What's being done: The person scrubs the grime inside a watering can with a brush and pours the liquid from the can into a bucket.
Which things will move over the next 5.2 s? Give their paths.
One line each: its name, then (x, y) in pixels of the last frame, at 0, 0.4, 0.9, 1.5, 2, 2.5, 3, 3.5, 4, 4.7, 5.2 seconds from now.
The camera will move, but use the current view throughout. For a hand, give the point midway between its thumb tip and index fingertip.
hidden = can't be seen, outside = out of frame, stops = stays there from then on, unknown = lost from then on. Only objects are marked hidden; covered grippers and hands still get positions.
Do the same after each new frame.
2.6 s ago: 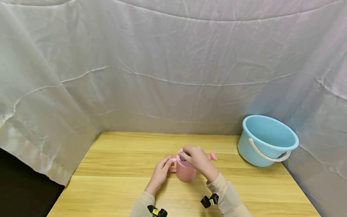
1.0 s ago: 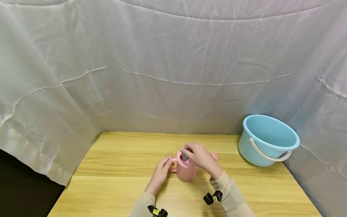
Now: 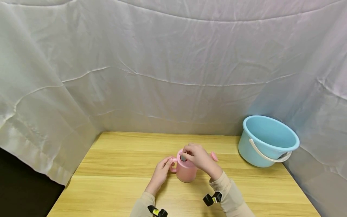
right hand: (184, 156) (183, 154) (183, 155) (183, 155) (185, 152) (186, 150) (186, 155) (188, 154) (188, 150) (189, 153) (187, 155)

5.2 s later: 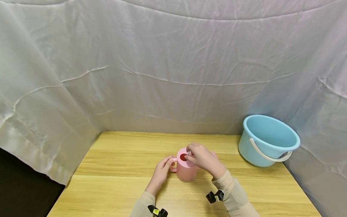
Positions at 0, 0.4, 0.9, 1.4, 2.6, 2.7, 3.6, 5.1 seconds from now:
gray-handled scrub brush: (189, 154) (188, 155) (188, 154) (187, 156) (187, 155) (187, 155) (184, 157) (182, 157)

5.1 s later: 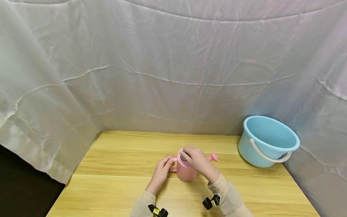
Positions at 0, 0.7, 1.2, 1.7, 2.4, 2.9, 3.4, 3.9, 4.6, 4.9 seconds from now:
right hand: (183, 156) (184, 153) (187, 148) (185, 151) (183, 151) (180, 153) (182, 148) (182, 147) (181, 152) (182, 154)

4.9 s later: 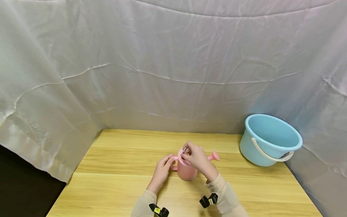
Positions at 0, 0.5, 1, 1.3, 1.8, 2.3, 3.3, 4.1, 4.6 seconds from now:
right hand: (183, 153) (183, 151) (185, 148) (185, 148) (186, 149) (186, 152) (188, 149) (190, 147) (190, 150)

